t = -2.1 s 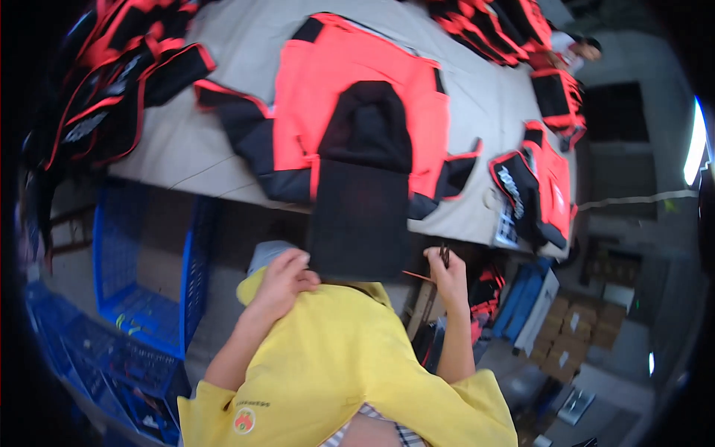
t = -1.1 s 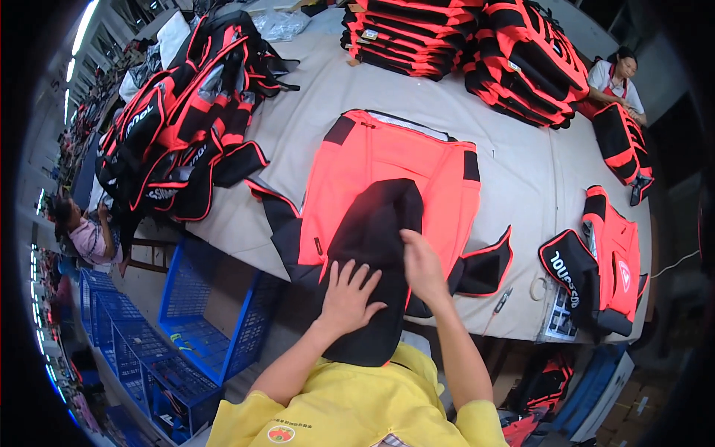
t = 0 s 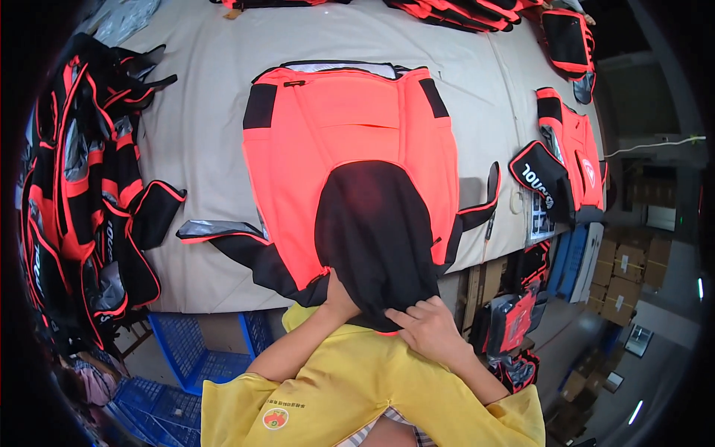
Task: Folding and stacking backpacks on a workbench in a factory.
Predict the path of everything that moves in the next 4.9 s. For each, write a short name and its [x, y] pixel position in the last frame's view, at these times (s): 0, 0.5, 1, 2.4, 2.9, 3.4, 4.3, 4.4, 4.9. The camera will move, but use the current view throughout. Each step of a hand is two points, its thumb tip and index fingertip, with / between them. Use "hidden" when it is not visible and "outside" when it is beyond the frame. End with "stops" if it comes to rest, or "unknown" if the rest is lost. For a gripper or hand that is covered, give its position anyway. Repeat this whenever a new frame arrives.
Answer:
coral and black backpack: [355, 184] [354, 175] [330, 182] [352, 192] [356, 191] [353, 190] [353, 196] [350, 194] [349, 186]
left hand: [377, 285]/[377, 258] [390, 297]/[384, 284] [373, 303]/[368, 285] [327, 187]/[318, 172] [345, 170]/[346, 180] [310, 197]/[312, 194] [299, 238]/[312, 241] [296, 238]/[310, 240] [316, 164]/[303, 144]
right hand: [402, 330]/[392, 312] [356, 210]/[362, 207] [350, 200]/[354, 199] [392, 183]/[401, 162] [409, 168]/[399, 187] [431, 193]/[422, 191] [419, 232]/[405, 239] [419, 230]/[403, 236] [367, 216]/[371, 197]

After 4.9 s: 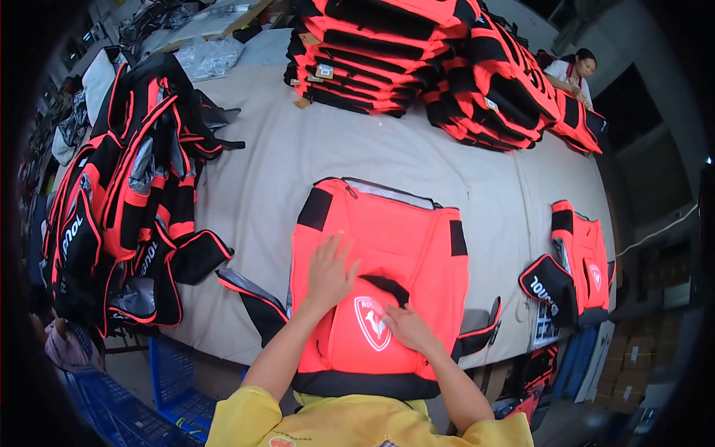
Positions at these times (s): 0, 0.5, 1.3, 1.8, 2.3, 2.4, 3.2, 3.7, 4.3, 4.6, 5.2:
coral and black backpack: [378, 285] [372, 278] [375, 264] [377, 253] [393, 269] [392, 271] [397, 274] [406, 277] [379, 274] [372, 274] [367, 285]
left hand: [354, 262]/[347, 242] [345, 277]/[344, 254] [397, 227]/[390, 210] [401, 239]/[395, 226] [442, 267]/[434, 250] [441, 265]/[433, 249] [393, 216]/[392, 209] [365, 180]/[350, 183] [399, 218]/[386, 225] [391, 231]/[381, 231] [381, 194]/[381, 203]
right hand: [388, 312]/[394, 296] [338, 214]/[344, 211] [394, 203]/[401, 198] [406, 234]/[414, 230] [417, 327]/[430, 323] [419, 329]/[432, 326] [441, 328]/[452, 329] [442, 296]/[457, 294] [343, 310]/[363, 309] [343, 321]/[358, 320] [327, 344]/[345, 339]

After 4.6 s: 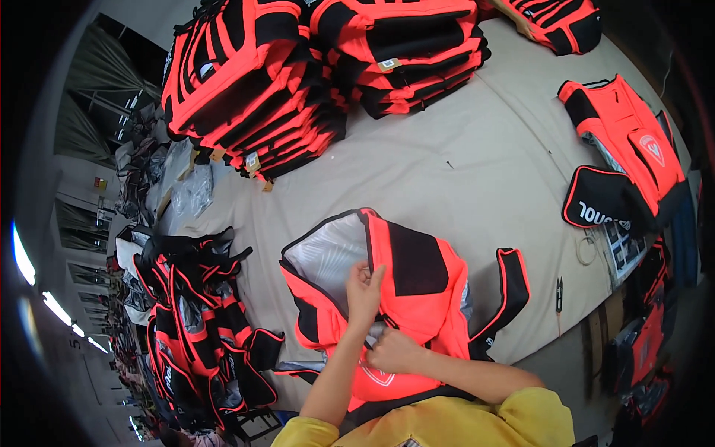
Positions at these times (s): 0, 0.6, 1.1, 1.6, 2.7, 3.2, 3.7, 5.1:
coral and black backpack: [378, 313] [369, 329] [378, 318] [373, 336] [205, 417] [214, 407] [260, 396] [395, 304]
left hand: [376, 265]/[373, 266] [339, 244]/[349, 248] [374, 297]/[379, 297] [401, 335]/[403, 316] [461, 380]/[465, 370] [461, 383]/[465, 375] [421, 382]/[410, 360] [330, 372]/[343, 363]
right hand: [367, 365]/[384, 357] [359, 388]/[378, 377] [365, 380]/[374, 368] [389, 387]/[386, 375] [458, 314]/[468, 310] [459, 318]/[458, 319] [514, 327]/[526, 301] [487, 352]/[486, 343]

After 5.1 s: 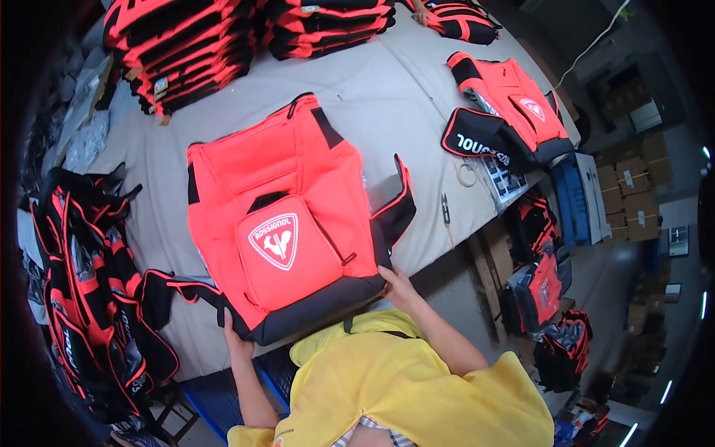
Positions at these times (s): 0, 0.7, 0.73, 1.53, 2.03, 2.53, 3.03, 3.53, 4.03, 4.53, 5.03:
coral and black backpack: [285, 218] [458, 77] [482, 74] [508, 92] stops
coral and black backpack: [76, 279] [76, 279] [76, 279] [76, 279] [76, 279] [72, 319] [71, 307] [67, 345] [258, 270] [286, 250] [288, 260]
left hand: [225, 310]/[237, 301] [411, 239]/[404, 208] [432, 221]/[421, 188] [352, 282]/[354, 278] [257, 307]/[263, 304] [77, 345]/[91, 327] [69, 318]/[57, 315] unknown
right hand: [383, 265]/[379, 262] [501, 137]/[489, 111] [533, 127]/[524, 101] [525, 146]/[519, 150] [510, 136]/[501, 139] [456, 175]/[450, 173] [448, 238]/[443, 233] [386, 244]/[383, 237] [416, 282]/[414, 276] [477, 405]/[455, 440] outside

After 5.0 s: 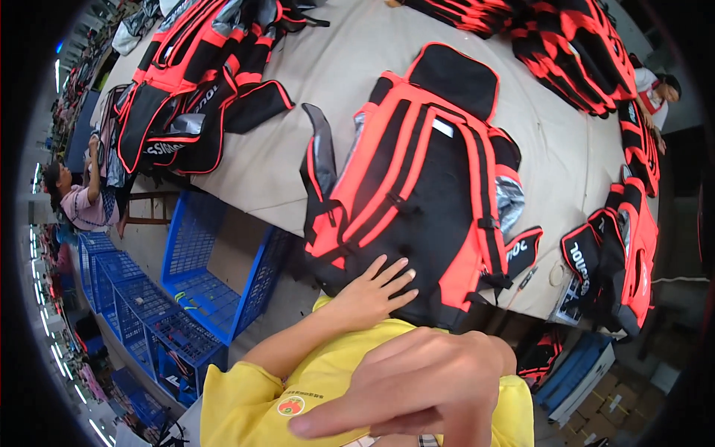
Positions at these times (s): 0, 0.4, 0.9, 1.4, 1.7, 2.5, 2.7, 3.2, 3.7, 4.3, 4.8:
coral and black backpack: [416, 196] [384, 180] [382, 185] [373, 171] [375, 168] [390, 183] [402, 182] [428, 186] [432, 184] [437, 180] [437, 176]
left hand: [394, 313]/[416, 292] [325, 203]/[332, 189] [271, 228]/[269, 225] [271, 220]/[275, 209] [327, 189]/[331, 178] [283, 199]/[274, 182] [292, 192]/[284, 178] [282, 157]/[269, 138] [399, 141]/[400, 119] [394, 147]/[395, 124] [393, 146]/[394, 124]
right hand: [412, 438]/[354, 441] [365, 178]/[360, 167] [395, 230]/[397, 209] [385, 233]/[385, 210] [382, 232]/[384, 210] [397, 163]/[416, 141] [405, 161]/[427, 138] [408, 197]/[427, 174] [474, 139]/[478, 146] [403, 86]/[406, 93] [484, 143]/[486, 143]

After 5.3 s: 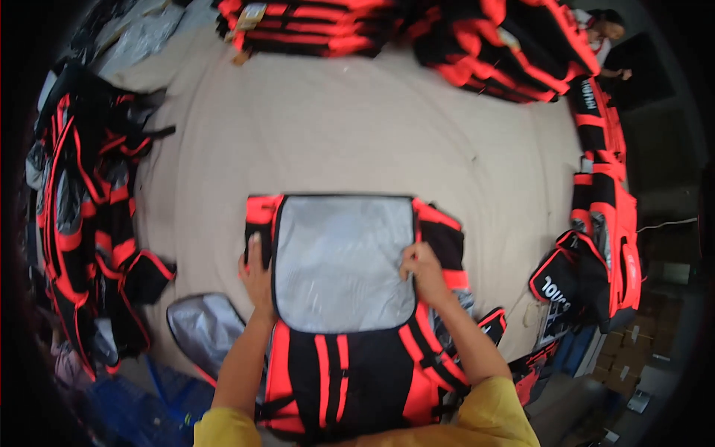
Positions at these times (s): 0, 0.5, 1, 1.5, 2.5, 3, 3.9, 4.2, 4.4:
coral and black backpack: [352, 313] [351, 312] [354, 318] [364, 324] [350, 323] [349, 328] stops
small black thread snips: hidden hidden hidden hidden [418, 317] [423, 322] [403, 336] stops
left hand: [278, 262]/[275, 246] [280, 260]/[276, 242] [274, 245]/[259, 227] [249, 267]/[246, 253] [383, 318]/[394, 325] [381, 324]/[391, 341] [388, 329]/[394, 325] stops
right hand: [404, 271]/[407, 274] [402, 265]/[404, 268] [404, 256]/[404, 256] [508, 326]/[521, 324] [404, 317]/[403, 330] [403, 321]/[397, 333] [402, 344]/[410, 331] stops

